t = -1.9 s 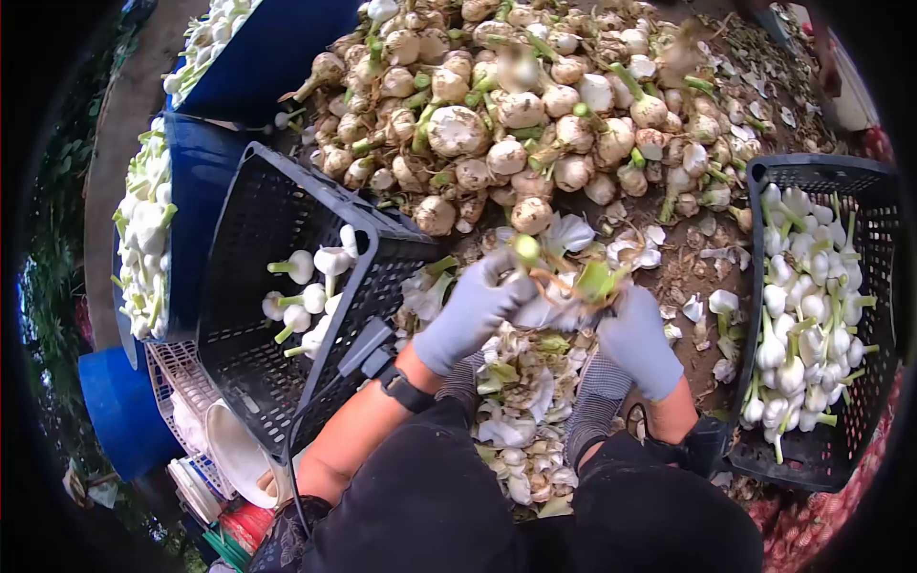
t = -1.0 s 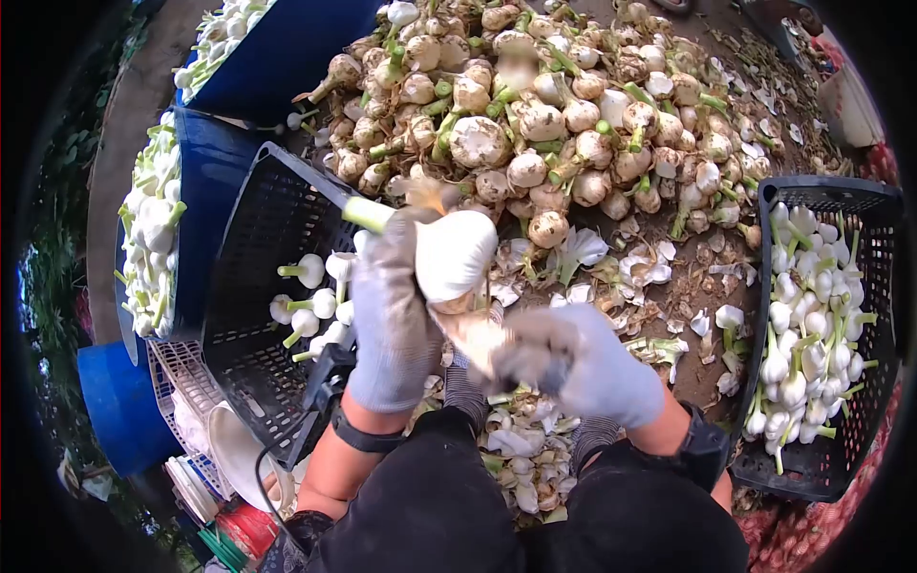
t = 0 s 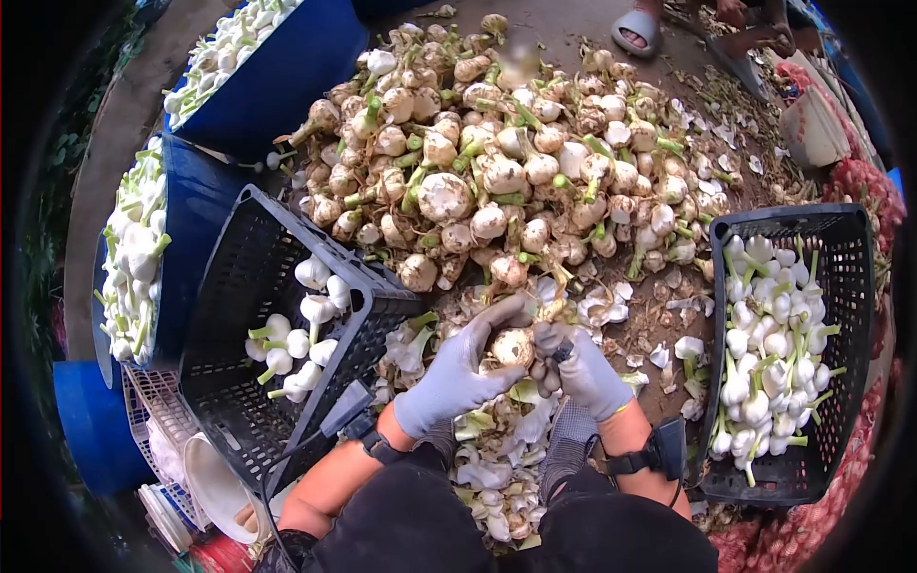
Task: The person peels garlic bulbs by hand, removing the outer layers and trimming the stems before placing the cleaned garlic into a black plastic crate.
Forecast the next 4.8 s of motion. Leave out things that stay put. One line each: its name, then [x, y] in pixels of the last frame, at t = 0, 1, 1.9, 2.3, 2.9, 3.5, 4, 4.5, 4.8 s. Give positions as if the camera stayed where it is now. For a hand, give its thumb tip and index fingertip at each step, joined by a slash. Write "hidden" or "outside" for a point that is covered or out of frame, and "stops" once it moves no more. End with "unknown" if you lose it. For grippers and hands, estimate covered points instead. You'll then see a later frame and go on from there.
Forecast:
garlic bulb with green stem: [512, 348] [505, 338] [458, 333] [294, 308] stops
garlic bulb with green stem: hidden hidden hidden hidden [521, 345] [525, 333] [523, 337] [522, 340] [510, 327]
left hand: [526, 373]/[520, 309] [501, 317]/[535, 319] [436, 320]/[480, 303] [450, 309]/[434, 245] [541, 375]/[537, 316] [544, 362]/[536, 306] [533, 360]/[529, 307] [535, 358]/[532, 307] [502, 314]/[514, 293]
right hand: [540, 342]/[526, 340] [555, 357]/[559, 343] [546, 414]/[542, 404] [557, 290]/[568, 260] [552, 337]/[539, 345] [561, 336]/[559, 333] [558, 330]/[543, 351] [554, 339]/[554, 342] [542, 346]/[547, 334]

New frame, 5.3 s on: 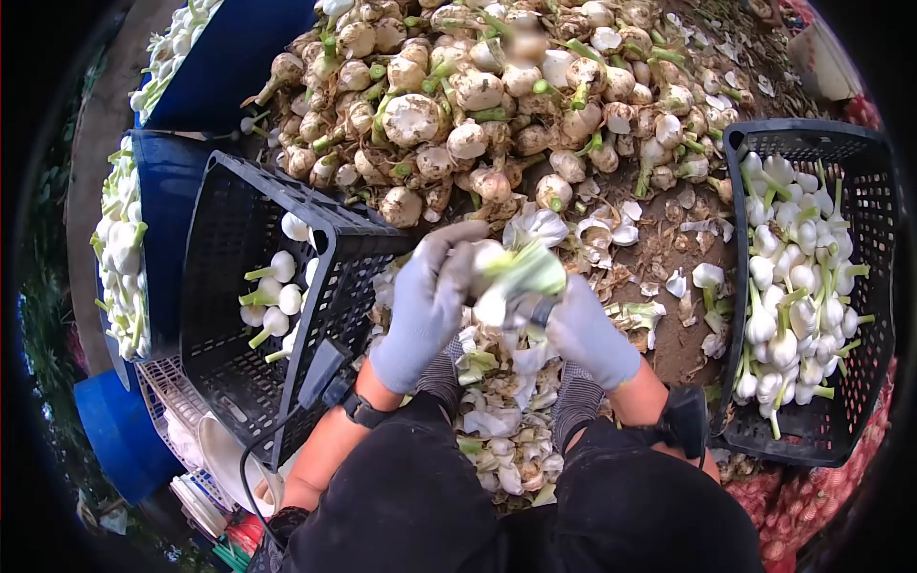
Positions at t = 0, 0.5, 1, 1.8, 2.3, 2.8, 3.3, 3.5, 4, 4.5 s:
garlic bulb with green stem: [484, 266] [408, 268] hidden hidden hidden hidden hidden hidden hidden hidden
garlic bulb with green stem: [553, 192] [553, 192] [553, 192] [519, 253] [476, 245] [459, 239] [457, 275] [416, 284] [176, 265] hidden
garlic bulb with green stem: [490, 183] [490, 183] [490, 183] [490, 183] [490, 183] [490, 183] [490, 183] [490, 183] [491, 183] [501, 256]
left hand: [478, 257]/[483, 231] [343, 247]/[398, 223] [288, 283]/[262, 234] [528, 280]/[525, 211] [490, 265]/[482, 210] [458, 247]/[443, 207] [454, 258]/[469, 250] [379, 233]/[432, 227] [273, 242]/[243, 190] [512, 283]/[503, 218]
right hand: [517, 307]/[501, 287] [547, 345]/[549, 335] [512, 384]/[490, 378] [551, 240]/[538, 248] [514, 241]/[518, 245] [497, 279]/[480, 269] [536, 272]/[516, 256] [549, 319]/[534, 313] [504, 175]/[513, 165] [523, 259]/[513, 251]

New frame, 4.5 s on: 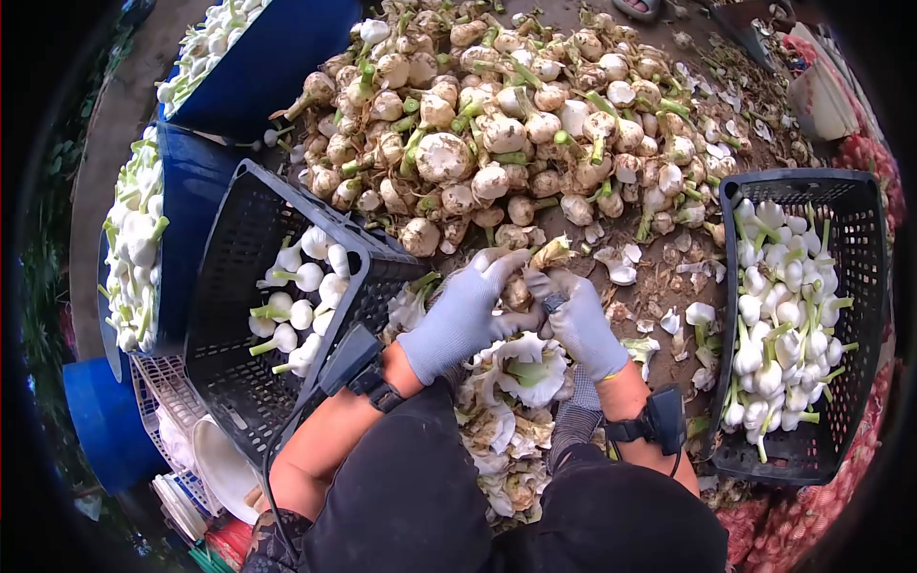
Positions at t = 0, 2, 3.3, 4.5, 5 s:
garlic bulb with green stem: [516, 289] [475, 268] hidden hidden hidden
garlic bulb with green stem: [512, 236] [512, 236] [507, 266] [615, 285] [581, 293]
left hand: [526, 314]/[522, 256] [471, 250]/[480, 242] [508, 284]/[504, 239] [634, 324]/[626, 258] [589, 298]/[596, 271]
right hand: [536, 293]/[527, 286] [509, 322]/[513, 276] [548, 273]/[540, 240] [633, 293]/[610, 296] [601, 314]/[606, 298]

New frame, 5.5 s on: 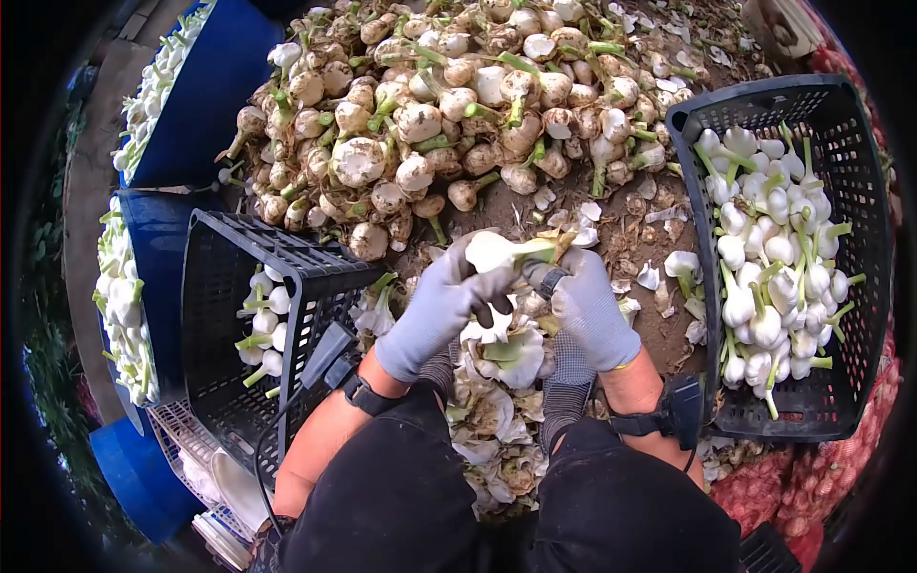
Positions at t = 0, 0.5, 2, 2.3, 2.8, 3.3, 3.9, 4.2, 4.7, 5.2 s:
garlic bulb with green stem: [489, 254] [497, 290] hidden hidden hidden hidden hidden hidden hidden hidden
garlic bulb with green stem: [519, 178] [519, 178] [492, 257] [485, 261] [481, 264] [447, 214] hidden hidden hidden hidden
garlic bulb with green stem: hidden hidden hidden hidden hidden hidden [616, 132] [507, 238] [506, 264] [490, 254]
left hand: [503, 264]/[501, 248] [510, 288]/[512, 249] [501, 290]/[504, 227] [477, 263]/[490, 221] [482, 241]/[483, 225] [423, 189]/[458, 174] [499, 232]/[501, 210] [509, 264]/[509, 224] [515, 292]/[517, 235] [496, 252]/[505, 228]
right hand: [529, 271]/[519, 263] [596, 258]/[595, 244] [513, 257]/[502, 271] [519, 273]/[518, 262] [508, 284]/[498, 267] [503, 402]/[468, 393] [604, 152]/[616, 115] [542, 263]/[539, 215] [534, 253]/[519, 265] [533, 276]/[519, 254]

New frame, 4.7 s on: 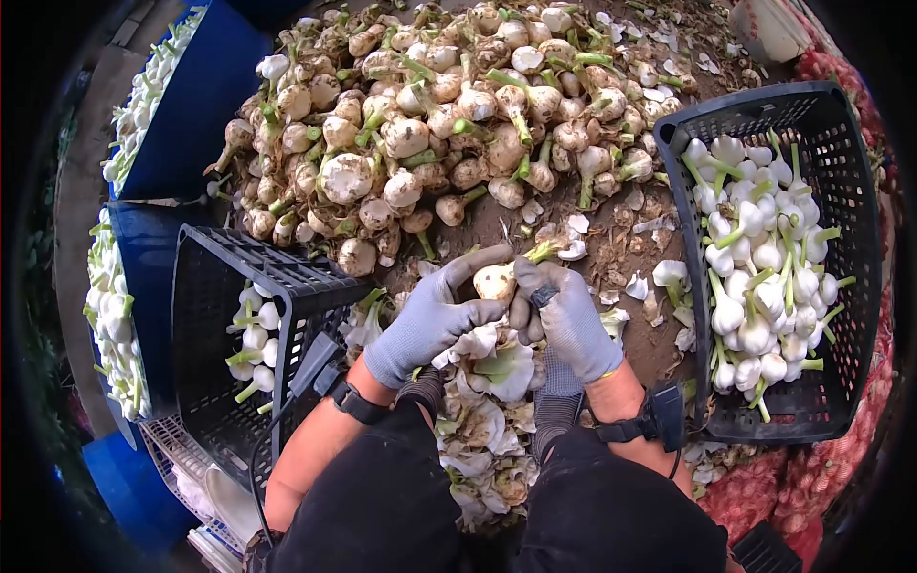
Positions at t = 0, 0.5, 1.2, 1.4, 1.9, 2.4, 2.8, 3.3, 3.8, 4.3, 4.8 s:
garlic bulb with green stem: [494, 282] [479, 273] [662, 249] [872, 345] hidden hidden hidden hidden hidden hidden hidden
garlic bulb with green stem: hidden hidden hidden hidden hidden [510, 278] [479, 287] [471, 274] [458, 296] [438, 266] [462, 251]
left hand: [504, 310]/[505, 252] [485, 272]/[493, 246] [637, 246]/[641, 187] [679, 147]/[632, 83] [533, 325]/[536, 307] [516, 315]/[518, 244] [483, 298]/[492, 258] [460, 266]/[454, 234] [461, 277]/[464, 284] [408, 242]/[452, 234] [430, 232]/[456, 237]
right hand: [523, 270]/[507, 282] [521, 292]/[508, 271] [511, 304]/[520, 293] [540, 265]/[534, 247] [625, 164]/[631, 150] [537, 271]/[528, 256] [521, 289]/[509, 285] [500, 303]/[485, 292] [542, 299]/[524, 285] [473, 319]/[472, 294] [480, 277]/[488, 246]

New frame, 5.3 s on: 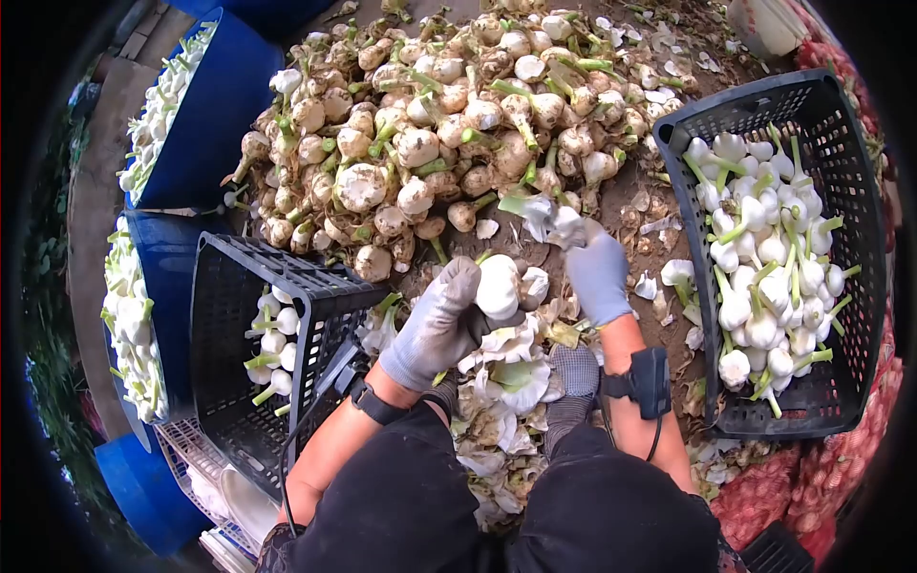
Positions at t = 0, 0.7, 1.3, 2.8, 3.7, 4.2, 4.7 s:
garlic bulb with green stem: hidden hidden [496, 288] [475, 287] [500, 314] [504, 288] [531, 293]
left hand: [464, 255]/[505, 256] [510, 257]/[503, 235] [500, 305]/[499, 262] [467, 278]/[475, 267] [495, 324]/[510, 277] [495, 282]/[495, 264] [512, 295]/[510, 279]
right hand: [570, 247]/[562, 239] [560, 210]/[562, 188] [517, 289]/[503, 284] [501, 309]/[490, 300] [538, 314]/[523, 291] [517, 294]/[517, 284] [562, 280]/[564, 258]

